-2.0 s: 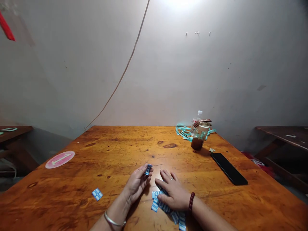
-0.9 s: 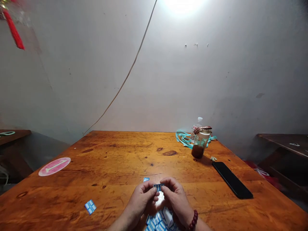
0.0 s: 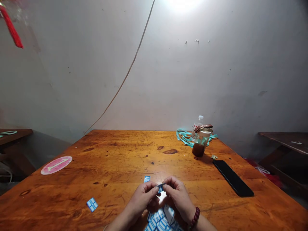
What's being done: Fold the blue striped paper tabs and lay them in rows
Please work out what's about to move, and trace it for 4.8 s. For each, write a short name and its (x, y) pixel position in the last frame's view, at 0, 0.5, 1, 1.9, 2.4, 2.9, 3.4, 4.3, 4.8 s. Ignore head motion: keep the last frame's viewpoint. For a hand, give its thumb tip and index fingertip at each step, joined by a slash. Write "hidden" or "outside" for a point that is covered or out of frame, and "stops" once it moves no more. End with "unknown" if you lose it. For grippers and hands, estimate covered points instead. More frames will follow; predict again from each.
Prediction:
blue striped folded paper tab: (160, 188) (161, 187) (162, 187) (162, 187) (163, 184) (164, 181) (163, 181) (164, 180) (165, 185)
left hand: (160, 186)/(160, 192) (158, 187)/(159, 192) (160, 188)/(163, 194) (161, 186)/(160, 192) (157, 183)/(157, 184) (148, 175)/(149, 175) (148, 175)/(150, 176) unknown
right hand: (163, 186)/(164, 188) (161, 191)/(161, 182) (166, 182)/(166, 185) (164, 183)/(165, 186) (166, 181)/(167, 183) (169, 177)/(167, 179) (168, 177)/(166, 179) (168, 178)/(165, 176) (174, 189)/(172, 185)

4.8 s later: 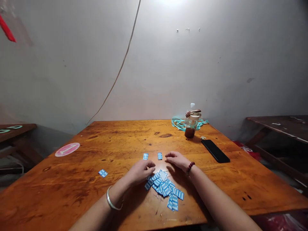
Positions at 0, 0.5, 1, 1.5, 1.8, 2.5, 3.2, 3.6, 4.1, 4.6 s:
blue striped folded paper tab: hidden (176, 190) (176, 176) (151, 157) (145, 156) (145, 157) (152, 165) stops
left hand: (155, 168)/(157, 170) (150, 168)/(153, 167) (150, 167)/(152, 165) (154, 157)/(153, 157) (145, 154)/(146, 154) (147, 159)/(148, 158) (154, 163)/(155, 165) stops
right hand: (167, 159)/(165, 158) (180, 192)/(179, 190) (177, 174)/(180, 175) (162, 156)/(162, 155) (167, 153)/(167, 153) (163, 164)/(163, 166) (157, 163)/(156, 165) stops

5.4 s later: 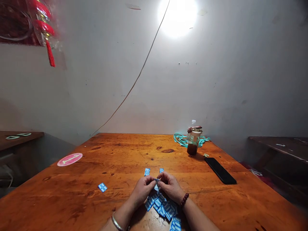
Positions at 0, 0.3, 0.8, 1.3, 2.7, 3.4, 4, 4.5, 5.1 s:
blue striped folded paper tab: (157, 181) (157, 181) (157, 179) (156, 175) (156, 179) (151, 175) (155, 176) stops
left hand: (158, 181)/(158, 184) (158, 181)/(158, 184) (158, 179)/(157, 182) (158, 176)/(155, 180) (157, 178)/(158, 179) (153, 174)/(154, 177) (156, 176)/(157, 178) stops
right hand: (158, 182)/(158, 181) (158, 182)/(159, 182) (159, 179)/(159, 178) (162, 177)/(159, 179) (161, 177)/(161, 180) (160, 181)/(161, 181) (156, 178)/(159, 181) stops

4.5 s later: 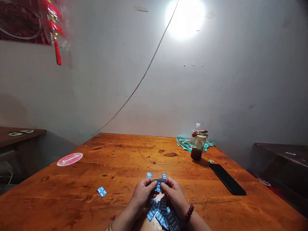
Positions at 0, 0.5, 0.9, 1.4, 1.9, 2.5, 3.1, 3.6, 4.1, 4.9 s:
blue striped folded paper tab: (159, 183) (160, 182) (159, 182) (152, 175) (156, 179) (160, 185) (159, 185) (159, 185) (159, 185) (160, 187)
left hand: (159, 181)/(160, 185) (160, 183)/(161, 184) (159, 182)/(159, 182) (153, 176)/(153, 177) (157, 179)/(157, 181) (162, 185)/(161, 188) (160, 183)/(160, 187) (160, 183)/(159, 186) (161, 185)/(159, 189) (162, 186)/(163, 190)
right hand: (160, 183)/(162, 188) (159, 183)/(155, 186) (161, 182)/(155, 183) (155, 215)/(151, 210) (161, 185)/(163, 188) (161, 186)/(163, 183) (161, 185)/(163, 187) (162, 185)/(164, 185) (159, 187)/(161, 187) (161, 186)/(162, 189)

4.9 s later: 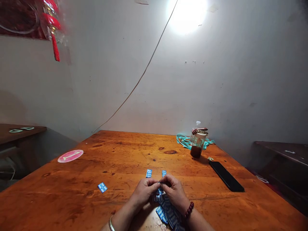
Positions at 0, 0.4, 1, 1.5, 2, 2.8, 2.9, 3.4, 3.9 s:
blue striped folded paper tab: (160, 184) (158, 183) (158, 184) (160, 181) (161, 181) (167, 175) (173, 175) (175, 173) (176, 175)
left hand: (162, 182)/(162, 187) (156, 176)/(161, 183) (157, 177)/(161, 185) (160, 179)/(162, 182) (160, 180)/(159, 181) (159, 179)/(157, 179) (157, 177)/(155, 177) stops
right hand: (161, 182)/(161, 185) (161, 180)/(163, 183) (161, 184)/(156, 182) (163, 178)/(163, 177) (162, 180)/(160, 178) (169, 174)/(170, 176) (174, 174)/(175, 175) (180, 173)/(178, 173) (181, 167)/(179, 166)

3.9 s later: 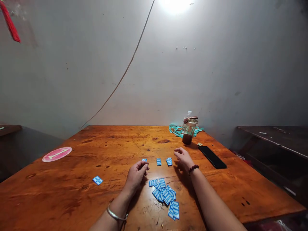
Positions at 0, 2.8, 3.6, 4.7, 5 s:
left hand: (149, 164)/(149, 164) (162, 180)/(165, 181) (154, 182)/(156, 181) stops
right hand: (173, 154)/(172, 153) (177, 166)/(176, 170) (164, 180)/(163, 178) (168, 177)/(167, 179) (168, 177)/(167, 179)

